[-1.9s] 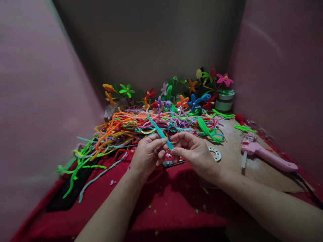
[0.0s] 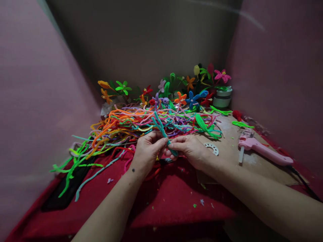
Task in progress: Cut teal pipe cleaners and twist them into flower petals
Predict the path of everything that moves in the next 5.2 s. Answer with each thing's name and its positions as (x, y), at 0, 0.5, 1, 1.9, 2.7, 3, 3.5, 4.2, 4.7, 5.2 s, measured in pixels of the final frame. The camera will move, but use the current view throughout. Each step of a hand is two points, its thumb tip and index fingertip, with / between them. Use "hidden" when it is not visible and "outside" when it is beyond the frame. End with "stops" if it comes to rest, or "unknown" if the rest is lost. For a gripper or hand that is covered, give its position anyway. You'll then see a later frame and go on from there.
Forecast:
teal pipe cleaner: (165, 135) (169, 137) (166, 139) (161, 149) (165, 134) (169, 133) (170, 142) (173, 150) (171, 146) (170, 154)
left hand: (170, 139)/(167, 139) (170, 143)/(172, 141) (165, 151)/(165, 154) (166, 148)/(168, 147) (165, 141)/(165, 145) (167, 145)/(167, 147) (166, 144)/(165, 151) (170, 145)/(167, 151) (168, 140)/(168, 146) (168, 144)/(169, 145)
right hand: (167, 146)/(168, 150) (169, 146)/(172, 150) (171, 151)/(171, 158) (170, 150)/(168, 154) (170, 144)/(174, 151) (174, 145)/(175, 151) (175, 140)/(170, 143) (169, 152)/(171, 156) (167, 149)/(171, 153) (167, 152)/(169, 156)

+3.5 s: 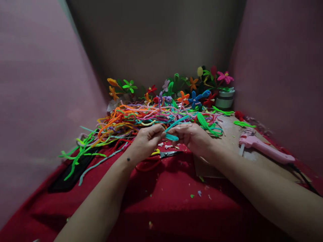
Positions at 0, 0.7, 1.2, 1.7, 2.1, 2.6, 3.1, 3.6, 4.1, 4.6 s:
teal pipe cleaner: (171, 133) (173, 142) (171, 138) (170, 145) (171, 143) (171, 141) (175, 128) (177, 128) stops
left hand: (167, 135)/(165, 141) (170, 136)/(168, 143) (169, 132)/(168, 138) (169, 135)/(170, 137) (170, 135)/(170, 137) (173, 129)/(170, 135) (170, 122)/(168, 126) (177, 136)/(174, 134) (174, 134)/(171, 139) (174, 136)/(176, 136)
right hand: (175, 131)/(171, 134) (169, 144)/(171, 147) (168, 142)/(171, 145) (167, 142)/(169, 147) (166, 142)/(168, 148) (169, 144)/(166, 147) (173, 131)/(170, 132) (175, 128)/(175, 130) stops

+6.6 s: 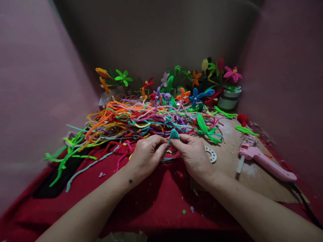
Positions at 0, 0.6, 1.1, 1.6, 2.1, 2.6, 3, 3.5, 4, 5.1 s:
teal pipe cleaner: (174, 136) (173, 137) (177, 134) (181, 129) (184, 126) (182, 127) (182, 128) (179, 130) (176, 133) (173, 144)
scissors with red and yellow handles: (163, 161) (163, 161) (163, 161) (152, 163) (147, 147) (154, 150) (153, 149) (152, 150) (150, 149) (151, 158)
left hand: (167, 144)/(169, 147) (165, 145)/(163, 147) (153, 165)/(153, 163) (144, 165)/(143, 165) (142, 158)/(150, 143) (146, 158)/(150, 148) (146, 155)/(150, 144) (142, 156)/(149, 146) (136, 154)/(145, 145) (138, 158)/(149, 152)
right hand: (171, 140)/(169, 145) (171, 139)/(168, 144) (173, 135)/(173, 140) (178, 130)/(178, 134) (180, 128)/(179, 131) (178, 130)/(175, 133) (178, 131)/(176, 135) (175, 133)/(177, 139) (173, 137)/(176, 143) (172, 151)/(175, 152)

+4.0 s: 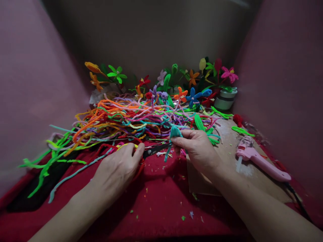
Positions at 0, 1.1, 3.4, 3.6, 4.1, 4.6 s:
teal pipe cleaner: (175, 134) (171, 147) (176, 135) (175, 136) (172, 138) (168, 143)
scissors with red and yellow handles: (146, 153) (148, 162) (150, 171) (158, 171) stops
left hand: (131, 157)/(141, 147) (133, 162)/(145, 155) (143, 161)/(151, 157) (158, 151)/(168, 140) (164, 152)/(176, 151) (164, 154)/(173, 149)
right hand: (172, 139)/(175, 145) (171, 155)/(175, 156) (173, 140)/(178, 140) (172, 142)/(175, 139) (169, 145)/(172, 145) (167, 150)/(170, 150)

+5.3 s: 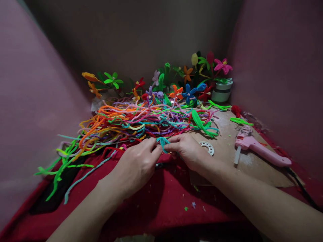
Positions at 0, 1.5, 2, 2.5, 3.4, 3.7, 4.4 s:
left hand: (153, 154)/(158, 155) (157, 146)/(158, 130) (169, 157)/(167, 136) (159, 152)/(160, 130) (165, 145)/(164, 151) (168, 151)/(166, 156) (162, 144)/(162, 148)
right hand: (165, 150)/(170, 153) (164, 143)/(165, 145) (163, 143)/(165, 148) (162, 145)/(165, 146) (164, 137)/(165, 145) (165, 138)/(168, 146) (160, 146)/(163, 150)

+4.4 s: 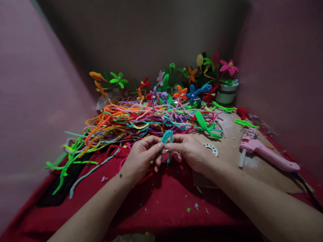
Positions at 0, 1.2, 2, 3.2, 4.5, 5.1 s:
teal pipe cleaner: (168, 140) (165, 140) (169, 146) (169, 148) (162, 152) (163, 154)
left hand: (166, 144)/(165, 147) (166, 148)/(168, 147) (165, 153)/(165, 157) (171, 156)/(168, 163) (161, 144)/(161, 144) (161, 144)/(160, 147)
right hand: (164, 145)/(167, 150) (163, 145)/(164, 147) (164, 141)/(169, 145) (167, 139)/(171, 148) (160, 150)/(163, 157) (160, 153)/(164, 156)

